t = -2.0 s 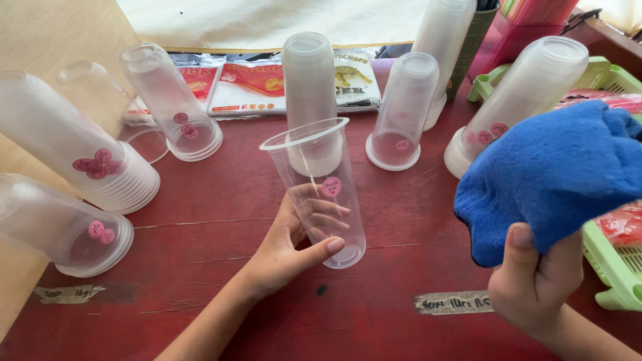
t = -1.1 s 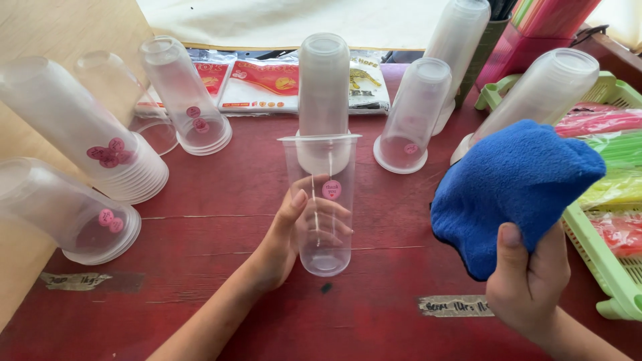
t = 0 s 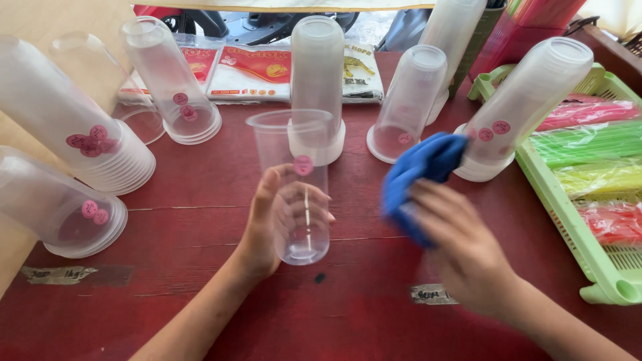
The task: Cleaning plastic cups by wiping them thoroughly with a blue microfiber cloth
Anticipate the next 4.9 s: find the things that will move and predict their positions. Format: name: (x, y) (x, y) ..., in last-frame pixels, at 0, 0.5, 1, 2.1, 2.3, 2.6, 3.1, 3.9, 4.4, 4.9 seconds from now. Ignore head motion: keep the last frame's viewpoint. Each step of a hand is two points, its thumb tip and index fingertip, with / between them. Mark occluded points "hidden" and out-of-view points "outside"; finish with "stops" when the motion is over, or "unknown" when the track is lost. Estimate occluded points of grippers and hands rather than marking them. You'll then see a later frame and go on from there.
blue microfiber cloth: (419, 180) (362, 253) (372, 275) (370, 268) (371, 267) (368, 263) (375, 281) stops
clear plastic cup with pink sticker: (296, 188) (293, 186) (371, 219) (393, 225) (406, 199) (418, 189) (416, 165) (398, 230) (378, 194) (389, 247)
left hand: (271, 174)/(302, 174) (268, 178)/(297, 170) (362, 272)/(344, 200) (373, 295)/(363, 201) (373, 295)/(358, 190) (372, 293)/(352, 187) (370, 273)/(348, 182) (361, 238)/(357, 187) (356, 235)/(339, 175) (368, 281)/(355, 187)
right hand: (439, 238)/(407, 209) (366, 297)/(335, 254) (376, 276)/(374, 213) (383, 281)/(375, 205) (388, 256)/(386, 188) (395, 247)/(398, 177) (415, 215)/(428, 154) (402, 285)/(460, 255) (405, 258)/(427, 199) (389, 276)/(417, 220)

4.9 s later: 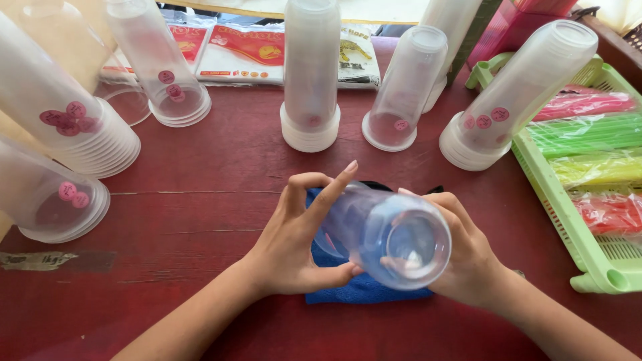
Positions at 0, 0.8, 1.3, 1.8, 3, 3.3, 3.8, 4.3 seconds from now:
clear plastic cup with pink sticker: (383, 235) (372, 204) (365, 201) (362, 202) (369, 200) (369, 197) (390, 198) (398, 202)
left hand: (361, 269)/(349, 171) (356, 244)/(341, 182) (349, 243)/(335, 181) (349, 246)/(333, 188) (356, 249)/(336, 182) (359, 245)/(325, 164) (349, 247)/(350, 180) (359, 249)/(355, 184)
right hand: (382, 264)/(413, 207) (392, 241)/(408, 185) (376, 249)/(389, 185) (375, 246)/(396, 184) (373, 243)/(380, 195) (386, 233)/(390, 194) (385, 257)/(387, 175) (389, 248)/(389, 173)

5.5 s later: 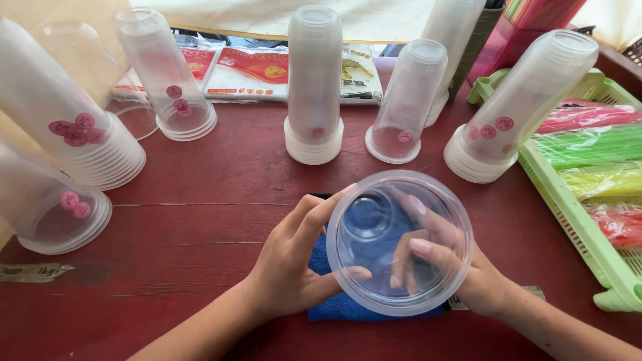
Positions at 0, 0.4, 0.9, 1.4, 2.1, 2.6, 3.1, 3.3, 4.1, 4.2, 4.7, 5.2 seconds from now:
clear plastic cup with pink sticker: (389, 236) (373, 222) (370, 220) (366, 203) (360, 193) (368, 209) (371, 228) (369, 228) (367, 225) (366, 225) (350, 196) (366, 151)
left hand: (367, 274)/(348, 193) (353, 267)/(338, 185) (347, 260)/(333, 178) (330, 238)/(325, 209) (327, 225)/(333, 180) (362, 266)/(341, 188) (369, 280)/(343, 201) (368, 282)/(341, 192) (362, 282)/(345, 189) (363, 282)/(345, 186) (345, 244)/(337, 178) (246, 124)/(227, 97)
right hand: (414, 243)/(389, 186) (391, 255)/(382, 190) (387, 258)/(385, 196) (383, 268)/(391, 214) (381, 268)/(393, 195) (384, 268)/(398, 204) (383, 267)/(403, 209) (383, 267)/(403, 208) (384, 271)/(401, 208) (383, 272)/(400, 209) (381, 267)/(394, 189) (428, 200)/(445, 123)

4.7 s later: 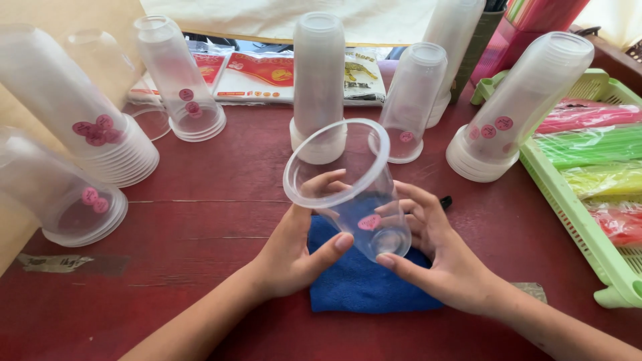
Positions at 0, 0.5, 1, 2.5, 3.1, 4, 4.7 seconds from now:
clear plastic cup with pink sticker: (353, 193) (373, 148) outside (174, 63) (169, 64) (178, 65) (180, 67)
left hand: (347, 237)/(341, 174) (255, 125)/(237, 99) (205, 65)/(114, 17) (208, 129)/(129, 98) (207, 130)/(128, 94) (206, 132)/(131, 91) (221, 137)/(191, 123)
right hand: (383, 260)/(396, 186) (426, 195)/(443, 121) outside (147, 45)/outside (132, 38)/outside (140, 41)/outside (144, 42)/outside

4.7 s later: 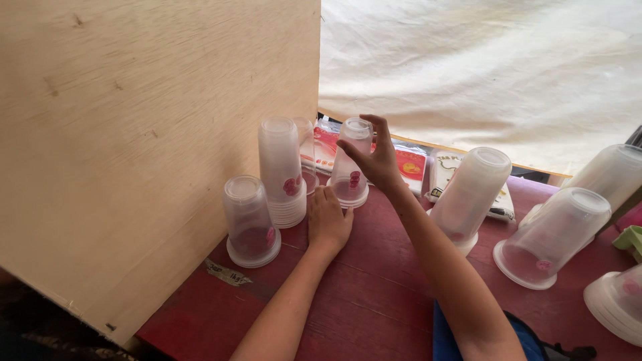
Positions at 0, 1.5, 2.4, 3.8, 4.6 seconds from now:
clear plastic cup with pink sticker: (352, 159) (364, 164) stops
clear plastic cup with pink sticker: (553, 237) (553, 237) outside outside outside
clear plastic cup: (550, 241) (550, 241) (581, 239) (561, 266) (551, 283)
left hand: (351, 210)/(333, 193) (433, 243)/(424, 225) (535, 290)/(509, 250) (507, 284)/(503, 291) (491, 260)/(495, 281)
right hand: (340, 142)/(363, 115) (500, 299)/(501, 293) (551, 256)/(604, 246) (539, 278)/(588, 252) (630, 278)/outside

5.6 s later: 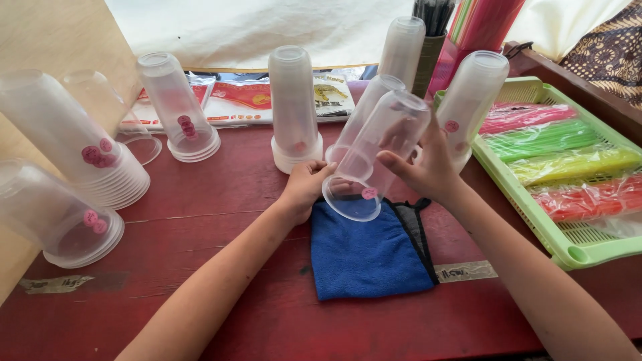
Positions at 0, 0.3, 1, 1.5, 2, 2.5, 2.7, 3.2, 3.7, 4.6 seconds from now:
blue microfiber cloth: (371, 251) (371, 251) (371, 251) (371, 251) (371, 251) (371, 251) (371, 251) (367, 244) (363, 214) (344, 210)
clear plastic cup with pink sticker: (379, 155) (378, 154) (386, 147) (385, 143) (387, 128) (299, 128) (297, 142) (267, 159) (275, 171) (267, 163)
left hand: (341, 161)/(341, 167) (340, 167)/(337, 165) (335, 157)/(332, 162) (344, 147)/(350, 162) (386, 184)/(321, 99) (284, 101)/(280, 69) (281, 95)/(306, 107) (237, 111)/(285, 117) (235, 117)/(308, 119) (213, 118)/(287, 107)
right hand: (378, 153)/(399, 95) (388, 137)/(389, 117) (391, 131)/(401, 107) (392, 125)/(406, 101) (440, 104)/(435, 111) (321, 197)/(335, 166) (321, 266)/(311, 235) (323, 232)/(303, 226) (357, 176)/(336, 147) (334, 204)/(330, 159)

